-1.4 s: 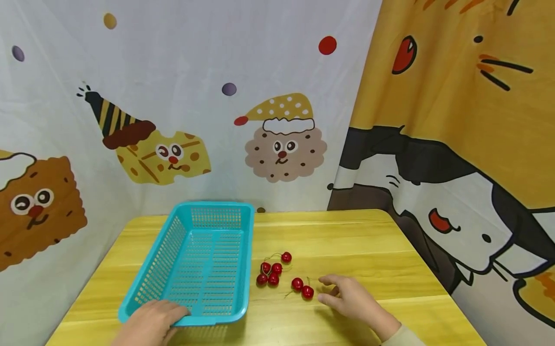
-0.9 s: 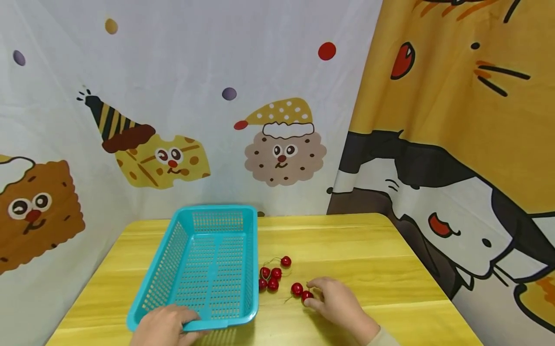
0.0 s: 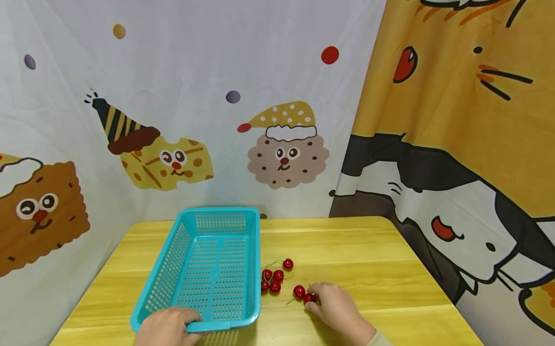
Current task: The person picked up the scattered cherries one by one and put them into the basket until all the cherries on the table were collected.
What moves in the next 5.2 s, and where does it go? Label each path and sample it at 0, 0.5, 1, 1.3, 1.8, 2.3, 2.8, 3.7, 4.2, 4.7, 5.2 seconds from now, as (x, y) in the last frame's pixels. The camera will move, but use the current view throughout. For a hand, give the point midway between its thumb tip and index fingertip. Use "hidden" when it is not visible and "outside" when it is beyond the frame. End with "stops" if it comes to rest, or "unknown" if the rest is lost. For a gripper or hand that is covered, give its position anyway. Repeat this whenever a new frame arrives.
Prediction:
red cherry: (310, 299) (310, 299) (314, 298) (315, 298) (310, 265) (270, 254) (242, 266) (221, 296) (220, 304) (222, 303) (225, 304)
left hand: (200, 333) (201, 333) (180, 331) (183, 333) (188, 333) (187, 334) (188, 335) (197, 331) stops
right hand: (309, 303) (309, 304) (313, 302) (314, 300) (308, 268) (268, 258) (240, 270) (219, 303) (220, 311) (223, 309) (218, 291)

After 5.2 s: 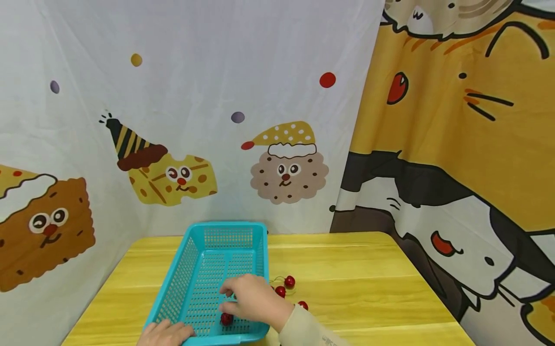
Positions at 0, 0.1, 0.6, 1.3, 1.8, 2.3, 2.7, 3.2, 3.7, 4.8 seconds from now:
red cherry: (303, 307) (303, 307) (303, 307) (302, 307) (303, 312) (305, 311) (305, 277) (271, 240) (227, 277) (230, 298)
right hand: (220, 304) (230, 294) (296, 279) (300, 314) (301, 320) (302, 316) (300, 279) (268, 241) (224, 280) (226, 304)

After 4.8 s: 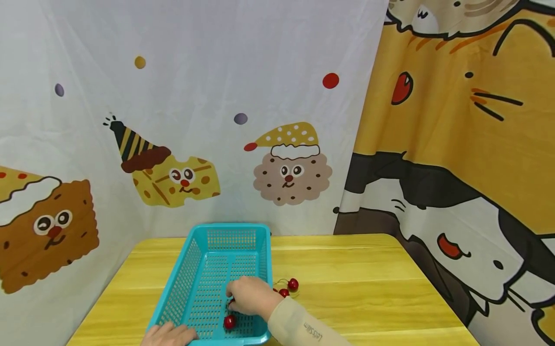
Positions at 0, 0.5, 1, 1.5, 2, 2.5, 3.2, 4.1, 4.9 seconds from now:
red cherry: (293, 284) (293, 284) (293, 284) (293, 284) (293, 284) (293, 284) (294, 284) (296, 276) (235, 272)
right hand: (228, 306) (228, 306) (229, 306) (225, 300) (272, 255) (291, 284) (293, 289) (294, 279) (232, 276)

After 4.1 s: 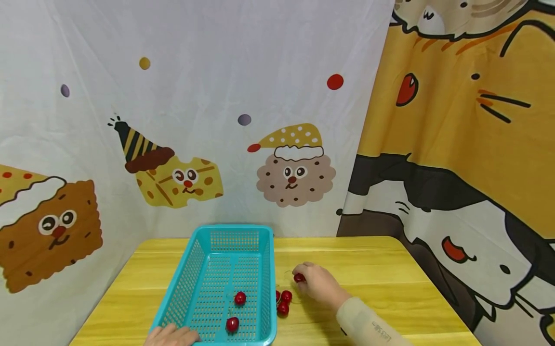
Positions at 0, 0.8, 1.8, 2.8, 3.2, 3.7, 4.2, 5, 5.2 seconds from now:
red cherry: (299, 278) (238, 274) (227, 305) (229, 307) (227, 303) stops
red cherry: (283, 309) (283, 309) (283, 309) (283, 309) (283, 309) (283, 309) (284, 308) (288, 313) (292, 315)
right hand: (297, 281) (235, 277) (225, 312) (227, 311) (232, 291) (289, 283) (282, 314) (286, 320) (291, 322)

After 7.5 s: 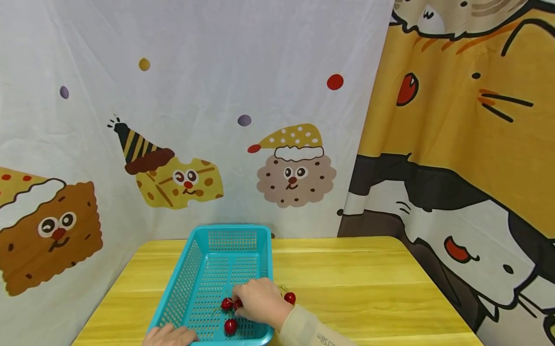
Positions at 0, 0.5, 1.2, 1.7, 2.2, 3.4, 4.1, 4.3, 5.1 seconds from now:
red cherry: hidden hidden hidden hidden hidden hidden (277, 310) (274, 301) (261, 264)
right hand: (236, 312) (235, 312) (236, 311) (231, 297) (278, 269) (263, 317) (271, 329) (280, 317) (257, 268)

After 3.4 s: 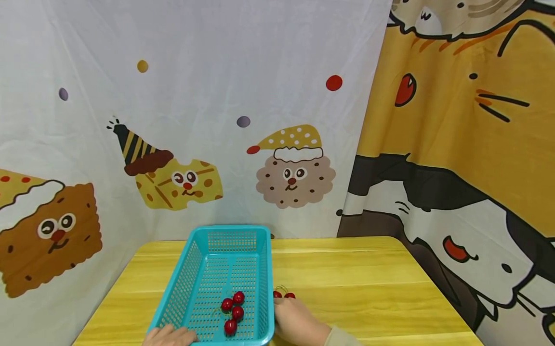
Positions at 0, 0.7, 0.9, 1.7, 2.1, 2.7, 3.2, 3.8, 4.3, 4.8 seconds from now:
red cherry: hidden (277, 310) (274, 302) (260, 265) (242, 287) (243, 300) (242, 302) (243, 304) (246, 302) (250, 300)
right hand: (263, 318) (271, 329) (280, 317) (257, 269) (241, 290) (245, 302) (248, 302) (248, 302) (237, 300) (283, 267)

